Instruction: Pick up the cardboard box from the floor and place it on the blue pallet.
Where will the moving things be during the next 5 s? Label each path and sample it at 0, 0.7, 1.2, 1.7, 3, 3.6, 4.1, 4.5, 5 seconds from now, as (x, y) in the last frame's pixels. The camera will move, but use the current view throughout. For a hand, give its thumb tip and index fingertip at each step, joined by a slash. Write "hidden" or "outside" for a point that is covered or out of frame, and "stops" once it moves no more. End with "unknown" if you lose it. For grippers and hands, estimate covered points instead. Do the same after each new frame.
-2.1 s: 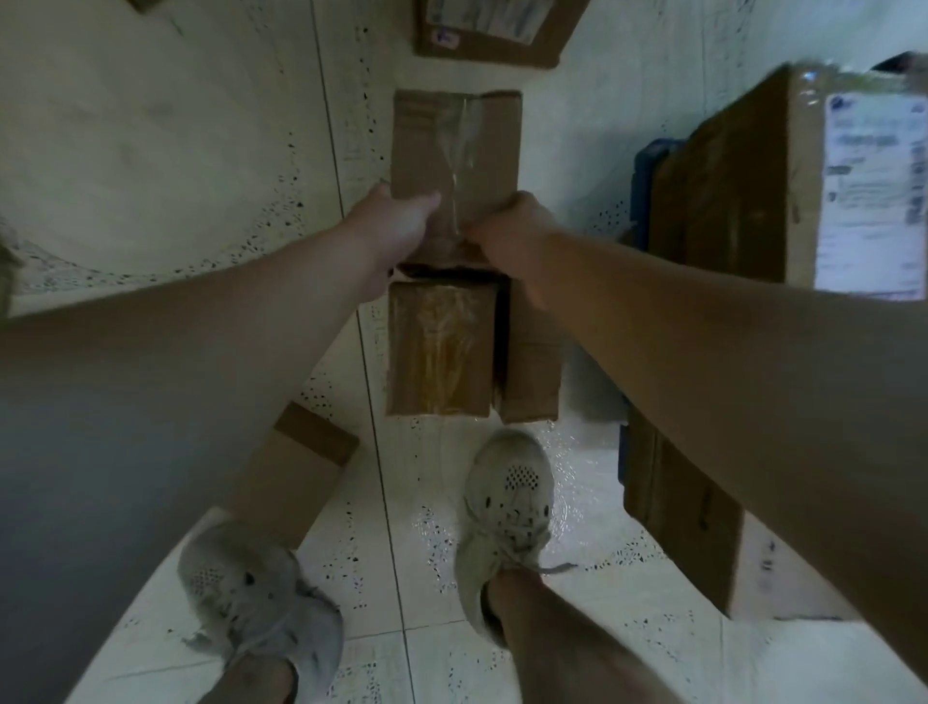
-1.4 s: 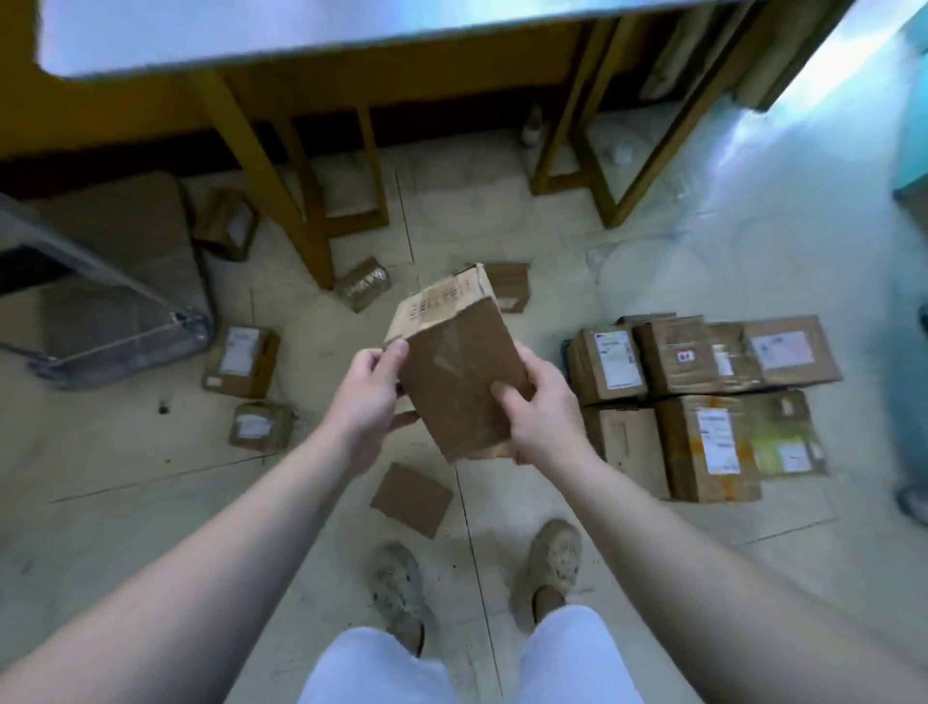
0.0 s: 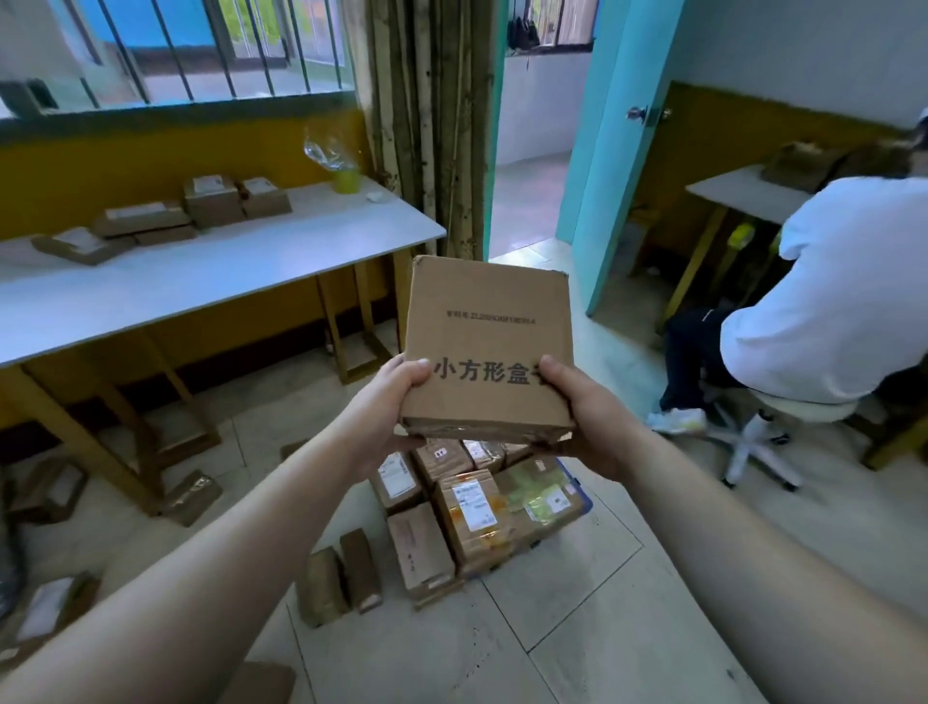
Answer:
square cardboard box with Chinese print: (487, 348) (594, 325) (573, 356) (545, 451) (528, 488) stops
left hand: (424, 362)/(437, 366) (560, 339)/(541, 326) (547, 375)/(537, 361) (538, 474)/(515, 461) (409, 531)/(366, 525) (97, 566)/(17, 567) outside (13, 577)/(5, 553) (152, 667)/(141, 653)
right hand: (535, 361)/(517, 373) (625, 337)/(634, 313) (597, 392)/(592, 343) (571, 468)/(561, 443) (472, 469)/(463, 445) (265, 465)/(254, 435) (169, 462)/(178, 436) (162, 540)/(195, 514) (229, 632)/(259, 615)

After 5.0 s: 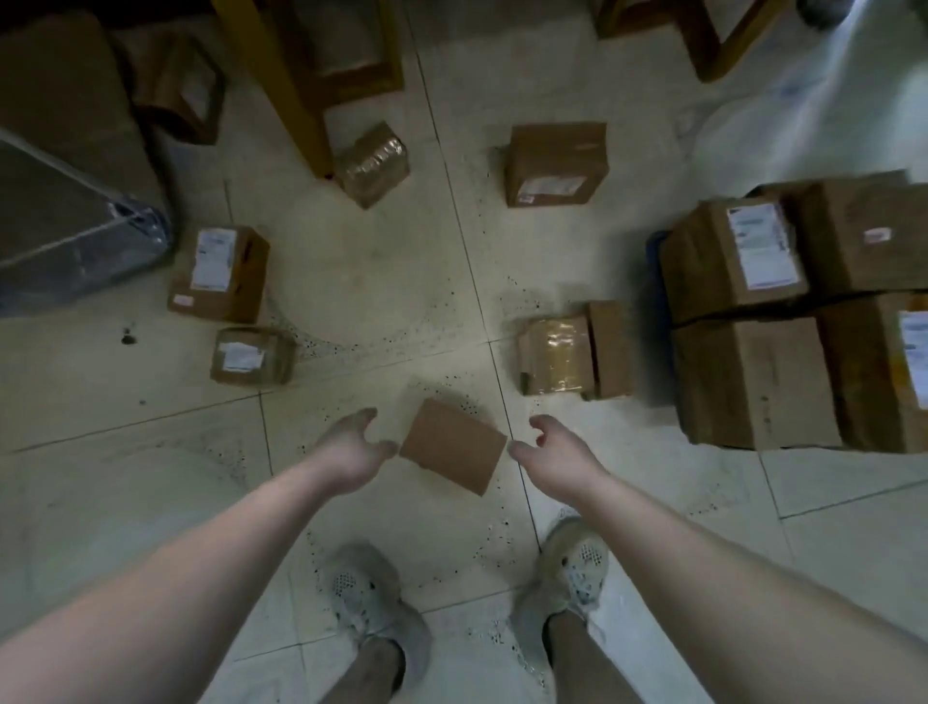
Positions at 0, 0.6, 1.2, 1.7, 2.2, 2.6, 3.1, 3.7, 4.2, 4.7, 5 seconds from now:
plain brown cardboard box: (454, 446) (456, 453) (507, 437) hidden hidden hidden hidden hidden outside outside outside
left hand: (396, 439)/(369, 404) (429, 446)/(414, 432) (356, 418)/(319, 310) unknown
right hand: (509, 438)/(532, 413) (470, 453)/(490, 442) (652, 512)/(664, 452) unknown

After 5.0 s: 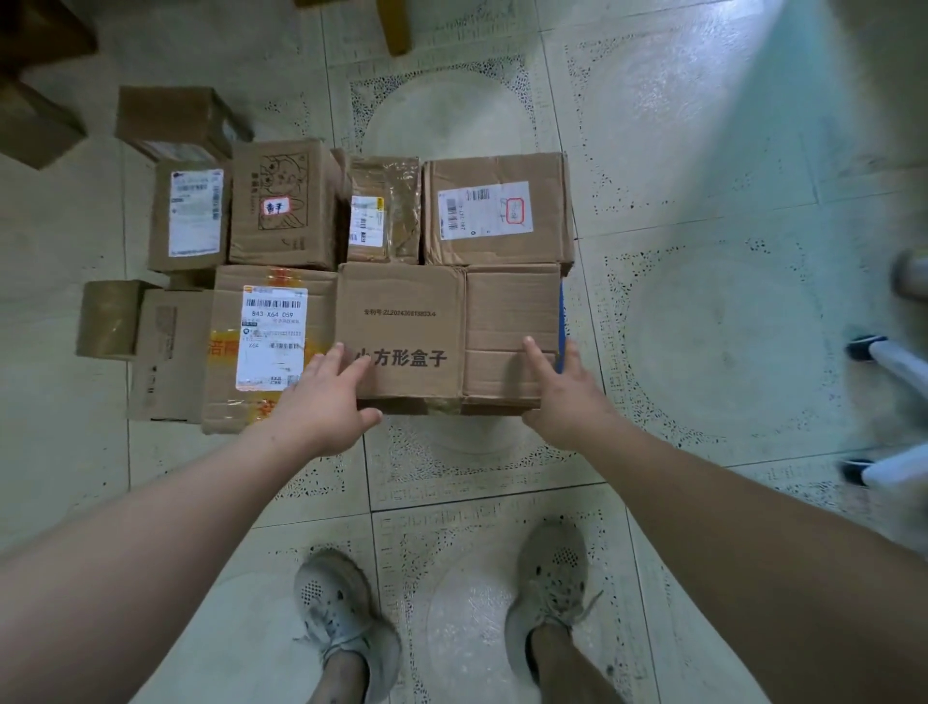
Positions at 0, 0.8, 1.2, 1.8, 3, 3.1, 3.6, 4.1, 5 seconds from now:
taped USB fan box: (112, 318) (112, 318) (112, 318) (112, 318) (37, 293) outside outside hidden hidden

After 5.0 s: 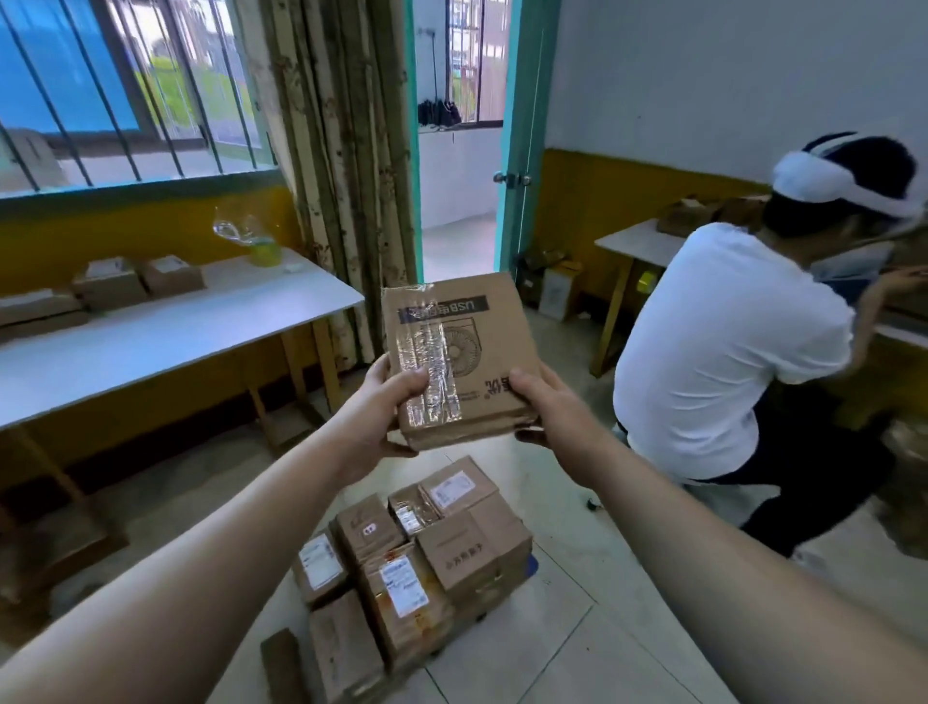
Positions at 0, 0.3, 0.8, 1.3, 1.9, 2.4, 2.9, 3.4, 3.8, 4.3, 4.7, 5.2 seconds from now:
taped USB fan box: (460, 357) (486, 351) (452, 335) (416, 355) (411, 473) (418, 490) (420, 476) (420, 476) hidden hidden hidden hidden
left hand: (424, 373)/(410, 353) (447, 359)/(447, 351) (428, 336)/(428, 331) (393, 362)/(382, 360) (405, 486)/(377, 477) (404, 505)/(379, 494) (327, 471)/(293, 457) (74, 490)/outside outside outside outside outside
right hand: (504, 371)/(496, 369) (525, 361)/(518, 353) (471, 333)/(474, 320) (427, 352)/(431, 340) (428, 472)/(422, 450) (436, 483)/(427, 464) (375, 436)/(376, 429) (223, 409)/(220, 396) outside outside outside outside

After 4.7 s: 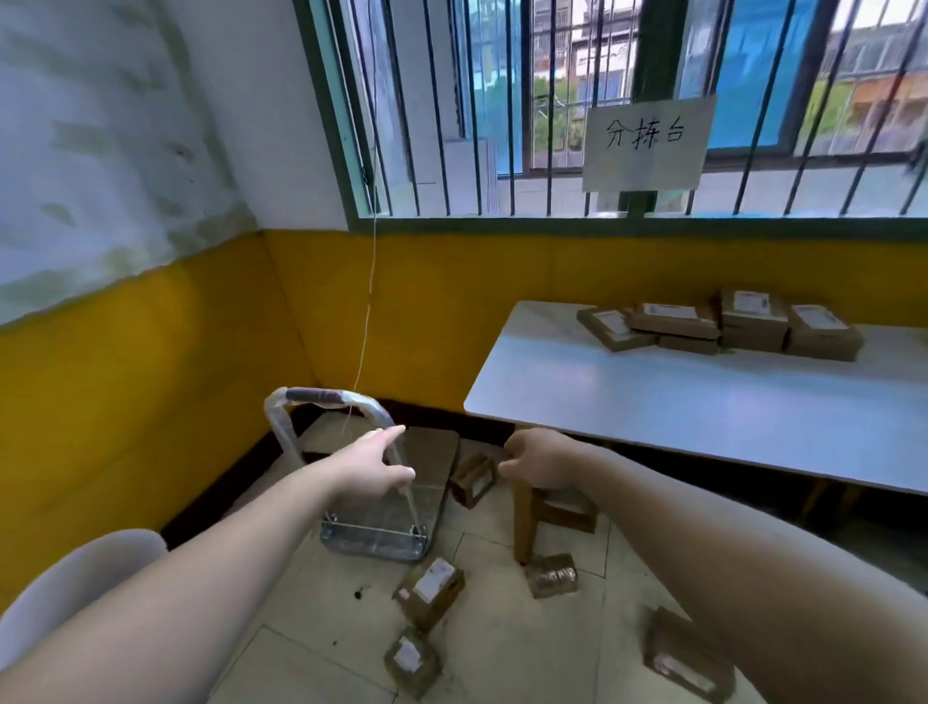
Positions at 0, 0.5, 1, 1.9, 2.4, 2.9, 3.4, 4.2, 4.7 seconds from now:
cardboard box with red-marked shipping label: (473, 479) (473, 479) (473, 479) (473, 479) (473, 479) (475, 478) (479, 478) (474, 498) (443, 494)
left hand: (414, 467)/(402, 420) (401, 432)/(405, 405) (426, 424)/(429, 406) (439, 450)/(436, 432) (443, 475)/(443, 459) (453, 491)/(454, 475) (459, 482)/(453, 476) (457, 489)/(455, 486) (416, 476)/(413, 471)
right hand: (496, 462)/(504, 448) (452, 444)/(470, 438) (452, 444)/(468, 438) (449, 464)/(458, 459) (459, 473)/(468, 466) (465, 493)/(474, 481) (461, 486)/(478, 478) (463, 492)/(468, 492) (422, 476)/(435, 470)

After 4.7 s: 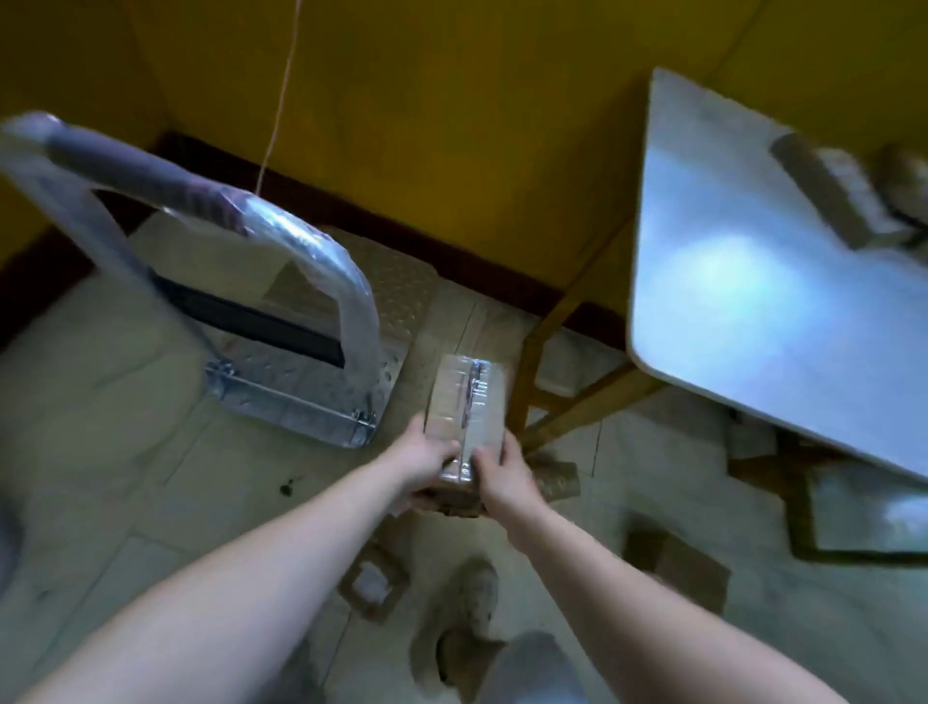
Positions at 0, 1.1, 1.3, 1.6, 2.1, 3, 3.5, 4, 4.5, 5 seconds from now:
cardboard box with red-marked shipping label: (464, 428) hidden hidden hidden outside outside outside outside outside outside

